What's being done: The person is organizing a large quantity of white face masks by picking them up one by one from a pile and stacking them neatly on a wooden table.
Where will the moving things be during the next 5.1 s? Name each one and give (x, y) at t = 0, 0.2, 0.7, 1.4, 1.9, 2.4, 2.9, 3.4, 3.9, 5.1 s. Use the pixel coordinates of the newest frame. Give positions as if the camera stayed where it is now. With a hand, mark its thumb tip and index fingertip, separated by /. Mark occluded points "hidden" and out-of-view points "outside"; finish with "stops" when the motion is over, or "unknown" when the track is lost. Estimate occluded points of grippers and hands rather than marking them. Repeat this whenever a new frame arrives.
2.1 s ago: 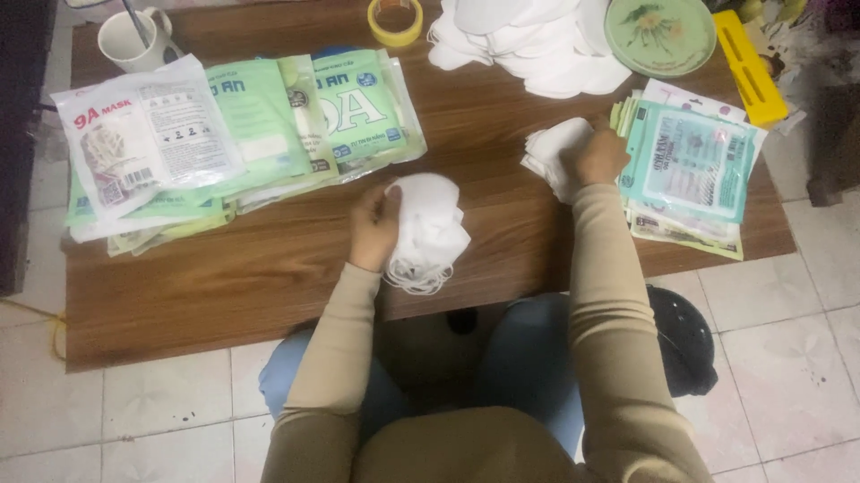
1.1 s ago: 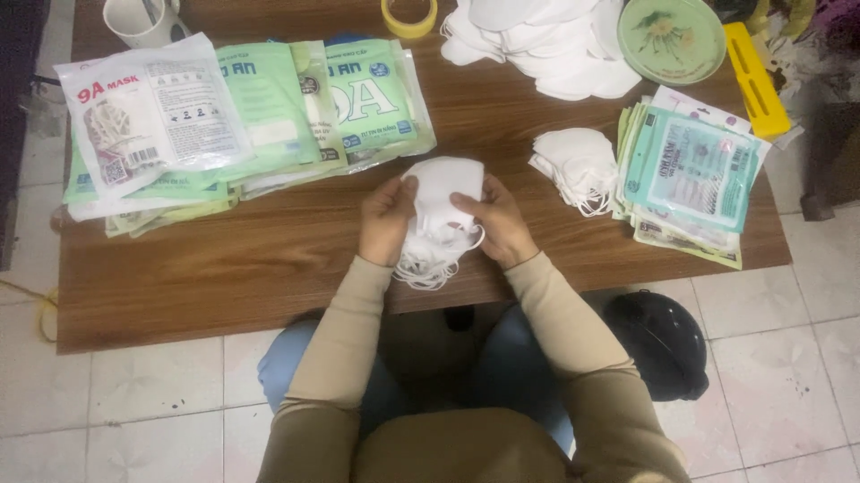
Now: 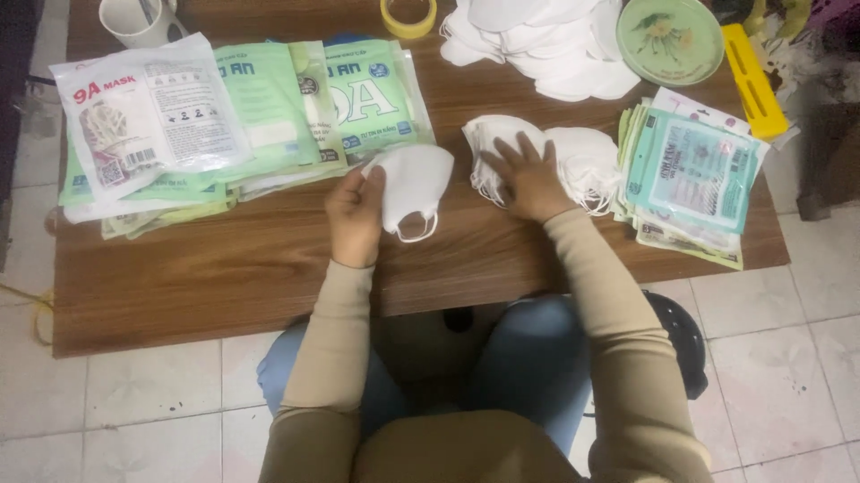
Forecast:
bunch of white face masks: (413, 182) (414, 184) (421, 189) (414, 201) (433, 212) stops
white face mask: hidden hidden (505, 141) (464, 195) (443, 207) (436, 204) hidden hidden hidden hidden
white face mask: hidden hidden hidden hidden hidden hidden (503, 147) (503, 147) (502, 145) (435, 206)
left hand: (373, 165)/(378, 155) (376, 169)/(382, 160) (384, 170)/(390, 164) (399, 179)/(404, 176) (411, 185)/(415, 184) (403, 182)/(412, 178) (407, 188)/(380, 144) (406, 191)/(416, 181) (407, 191)/(414, 177) (400, 180)/(405, 182)
right hand: (501, 192)/(482, 155) (544, 171)/(514, 132) (520, 153)/(538, 138) (480, 171)/(484, 162) (456, 187)/(464, 181) (444, 187)/(442, 167) (530, 136)/(545, 130) (519, 152)/(539, 140) (519, 151)/(534, 136) (507, 146)/(510, 139)

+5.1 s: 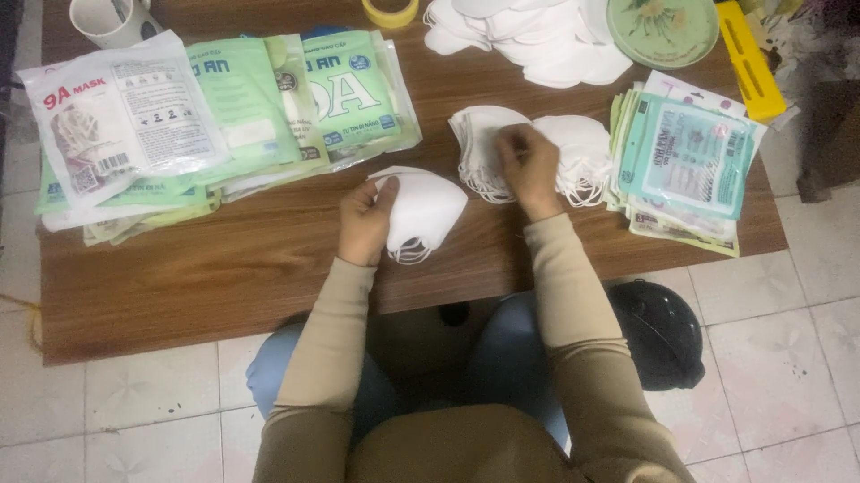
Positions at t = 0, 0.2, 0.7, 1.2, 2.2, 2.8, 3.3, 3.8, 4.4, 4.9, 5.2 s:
white face mask: hidden (496, 139) (496, 140) (496, 140) (442, 192) (431, 200) hidden hidden hidden hidden hidden
white face mask: hidden hidden hidden hidden hidden hidden (496, 142) (492, 144) (434, 201) hidden hidden
right hand: (500, 141)/(502, 133) (505, 146)/(531, 121) (505, 152)/(530, 130) (505, 152)/(531, 132) (457, 176)/(462, 166) (438, 190)/(446, 182) (506, 154)/(529, 129) (515, 132)/(523, 132) (451, 176)/(454, 173) (500, 142)/(500, 137) (509, 154)/(533, 128)

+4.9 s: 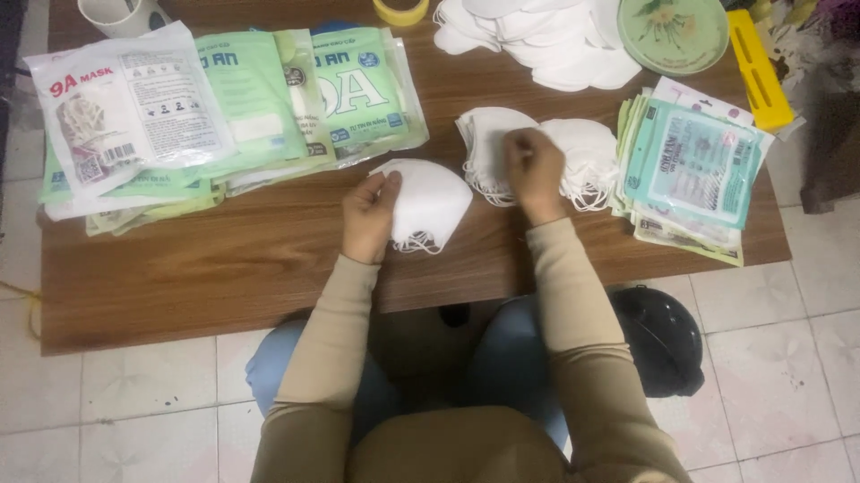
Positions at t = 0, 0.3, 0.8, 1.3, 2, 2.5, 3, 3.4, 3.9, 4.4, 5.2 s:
bunch of white face masks: (427, 201) (430, 202) (429, 203) (409, 199) (427, 202) (431, 203) (431, 204) (431, 205) (425, 203) (417, 206) (431, 203)
white face mask: hidden (500, 140) (500, 140) (460, 175) (433, 196) hidden hidden hidden hidden hidden hidden
white face mask: hidden hidden hidden hidden hidden (501, 140) (501, 140) (501, 141) (501, 135) (446, 191) (435, 198)
right hand: (507, 140)/(506, 136) (515, 153)/(539, 127) (514, 151)/(533, 130) (481, 161)/(483, 156) (438, 186)/(449, 183) (509, 153)/(531, 129) (507, 155)/(532, 127) (507, 157)/(528, 133) (518, 135)/(528, 128) (462, 181)/(468, 169) (508, 144)/(510, 135)

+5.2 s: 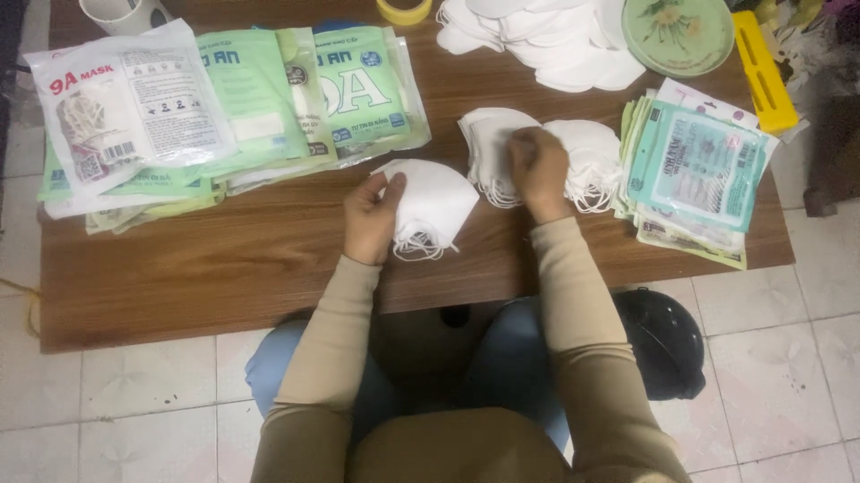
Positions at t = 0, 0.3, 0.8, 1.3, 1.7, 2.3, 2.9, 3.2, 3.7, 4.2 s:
bunch of white face masks: (433, 203) (434, 202) (432, 203) (431, 204) (418, 200) (418, 205) (415, 206) (426, 206) (430, 203) (434, 205)
white face mask: hidden (501, 140) (501, 139) (501, 140) (467, 167) (439, 194) (458, 188) (437, 199) hidden hidden
right hand: (510, 143)/(513, 134) (507, 157)/(534, 127) (509, 157)/(530, 134) (510, 147)/(521, 140) (473, 165)/(471, 145) (445, 178)/(455, 173) (460, 175)/(458, 171) (444, 184)/(452, 177) (493, 141)/(497, 140) (507, 156)/(533, 126)

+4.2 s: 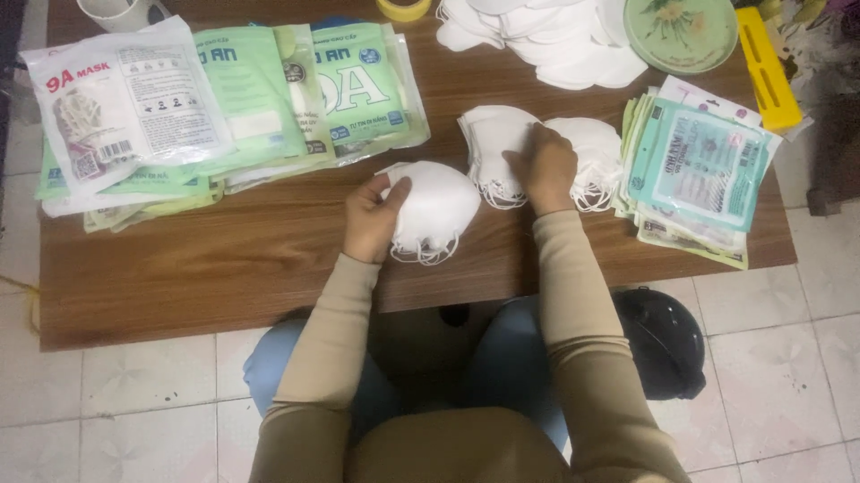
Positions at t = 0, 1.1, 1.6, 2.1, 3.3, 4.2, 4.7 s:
bunch of white face masks: (434, 205) (413, 207) (430, 204) (446, 215) stops
white face mask: (501, 140) (453, 189) (438, 197) hidden hidden hidden hidden
white face mask: hidden hidden hidden (502, 139) (502, 139) (516, 137) (449, 205)
left hand: (404, 179)/(403, 177) (397, 176)/(396, 175) (403, 175)/(399, 176) (421, 187)/(416, 186) (417, 183)/(418, 180) (418, 191)/(428, 180) (414, 179)/(415, 182)
right hand: (508, 156)/(534, 127) (461, 186)/(470, 165) (444, 190)/(455, 174) (508, 156)/(533, 130) (514, 157)/(530, 132) (535, 127)/(547, 120) (455, 182)/(462, 172)

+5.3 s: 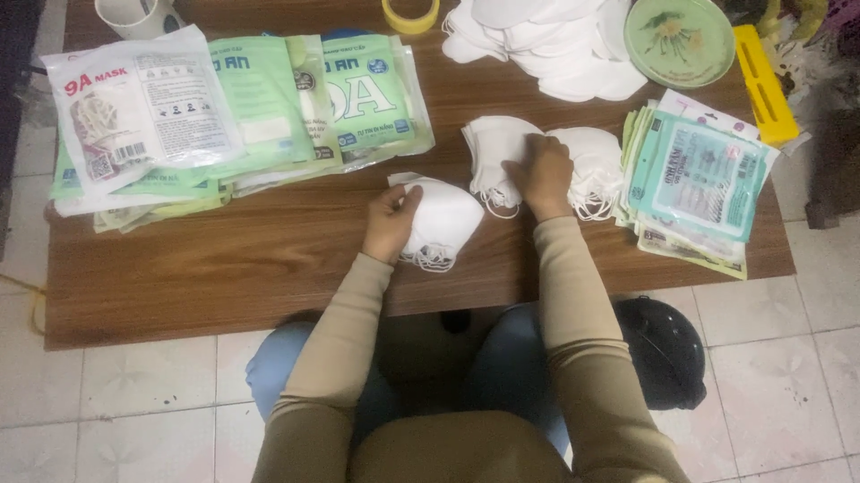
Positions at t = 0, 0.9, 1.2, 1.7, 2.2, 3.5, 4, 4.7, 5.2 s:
bunch of white face masks: (441, 219) (420, 215) (428, 215) (436, 210) (435, 210) (431, 213) (436, 212) (434, 208) (431, 206)
white face mask: (504, 148) (465, 192) (448, 203) hidden hidden hidden hidden hidden hidden
white face mask: hidden hidden hidden hidden (505, 147) (442, 199) (440, 203) hidden hidden
white face mask: hidden hidden hidden hidden hidden (509, 149) (509, 149) (487, 176) (503, 162)
left hand: (418, 188)/(421, 191) (402, 179)/(408, 179) (406, 181)/(416, 181) (403, 182)/(412, 182) (405, 180)/(414, 181) (406, 176)/(411, 176) (416, 182)/(419, 181) (397, 179)/(404, 176) (398, 177)/(403, 175)
right hand: (508, 165)/(528, 138) (480, 172)/(486, 162) (461, 182)/(468, 173) (468, 173)/(469, 163) (503, 163)/(525, 136) (450, 180)/(456, 172) (443, 182)/(450, 176) (497, 171)/(511, 151) (521, 142)/(527, 134)

